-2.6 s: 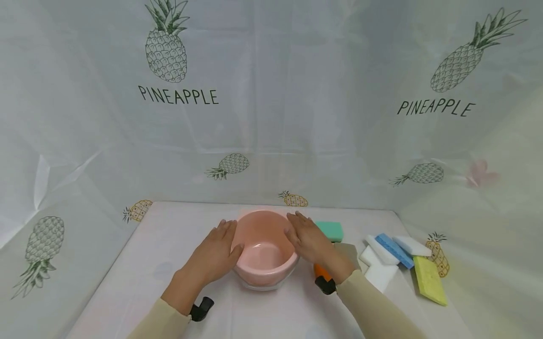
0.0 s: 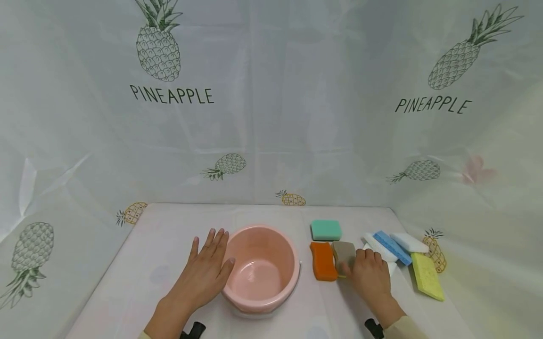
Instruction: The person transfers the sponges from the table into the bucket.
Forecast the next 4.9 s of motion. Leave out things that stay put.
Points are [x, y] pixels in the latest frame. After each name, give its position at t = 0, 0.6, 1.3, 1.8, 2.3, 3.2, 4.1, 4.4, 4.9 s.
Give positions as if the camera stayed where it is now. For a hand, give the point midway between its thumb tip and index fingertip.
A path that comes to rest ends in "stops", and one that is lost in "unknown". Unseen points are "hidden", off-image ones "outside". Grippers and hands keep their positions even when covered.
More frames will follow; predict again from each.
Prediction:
gray and yellow sponge: [344, 257] [345, 258] [347, 248] [336, 232] [313, 223] [257, 249] [253, 265] [252, 274] [255, 281]
right hand: [355, 265] [354, 275] [358, 264] [353, 243] [329, 229] [267, 255] [260, 270] [261, 271] [258, 259]

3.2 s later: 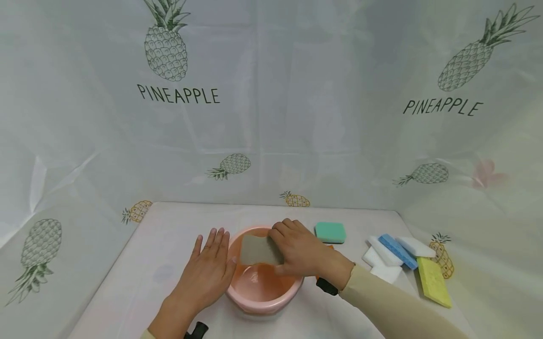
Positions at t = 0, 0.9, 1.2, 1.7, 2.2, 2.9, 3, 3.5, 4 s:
gray and yellow sponge: [261, 250] [257, 266] [256, 275] [259, 284] stops
right hand: [271, 256] [263, 271] [265, 272] [262, 260] [302, 227] [342, 227] [343, 228] [341, 236] [340, 237]

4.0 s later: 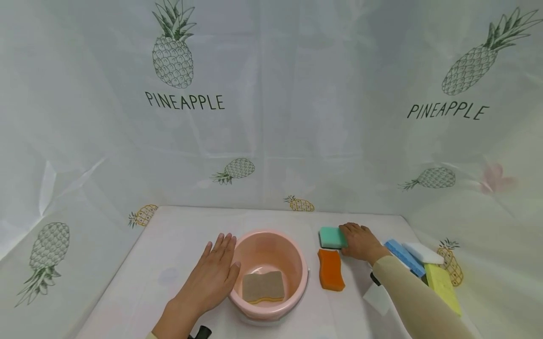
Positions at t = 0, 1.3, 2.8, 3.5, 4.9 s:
green sponge: [334, 237] [321, 220] [260, 265] [262, 275] [263, 274]
right hand: [345, 242] [333, 226] [267, 268] [270, 262] [335, 280]

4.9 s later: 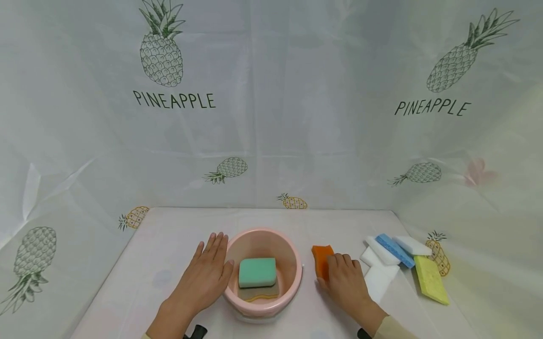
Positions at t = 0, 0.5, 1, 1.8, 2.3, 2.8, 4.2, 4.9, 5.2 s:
orange sponge: [323, 261] [331, 256] [331, 257] [326, 245] [319, 234] [304, 221] [256, 256] [254, 262] [257, 265]
right hand: [328, 276] [345, 267] [344, 268] [340, 256] [333, 242] [318, 230] [267, 258] [265, 266] [265, 266]

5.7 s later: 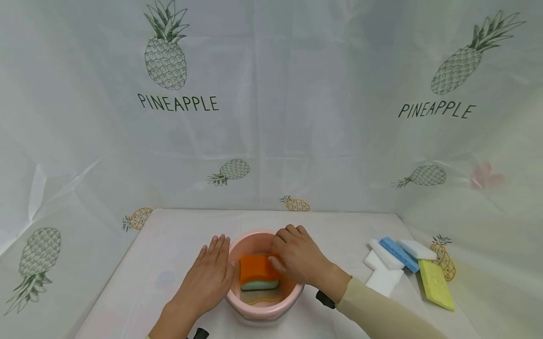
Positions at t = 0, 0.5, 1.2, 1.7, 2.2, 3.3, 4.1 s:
white rectangular sponge: [384, 282] [384, 282] [384, 282] [384, 282] [384, 282] [377, 286] [366, 281]
right hand: [272, 256] [296, 247] [357, 252] [382, 269] [387, 276] [384, 284] [375, 283]

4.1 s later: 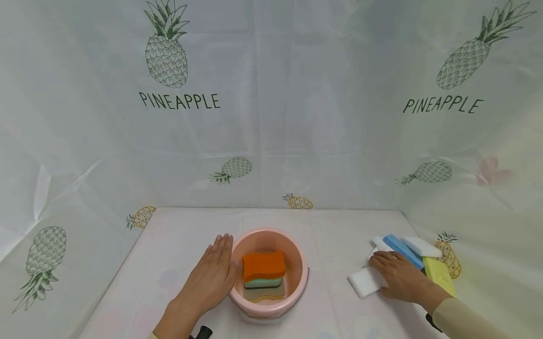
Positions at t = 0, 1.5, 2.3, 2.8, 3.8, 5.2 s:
white rectangular sponge: [370, 280] [288, 227] [264, 245] [263, 251] [265, 261] [266, 261]
right hand: [379, 280] [301, 232] [275, 249] [272, 254] [270, 262] [373, 258]

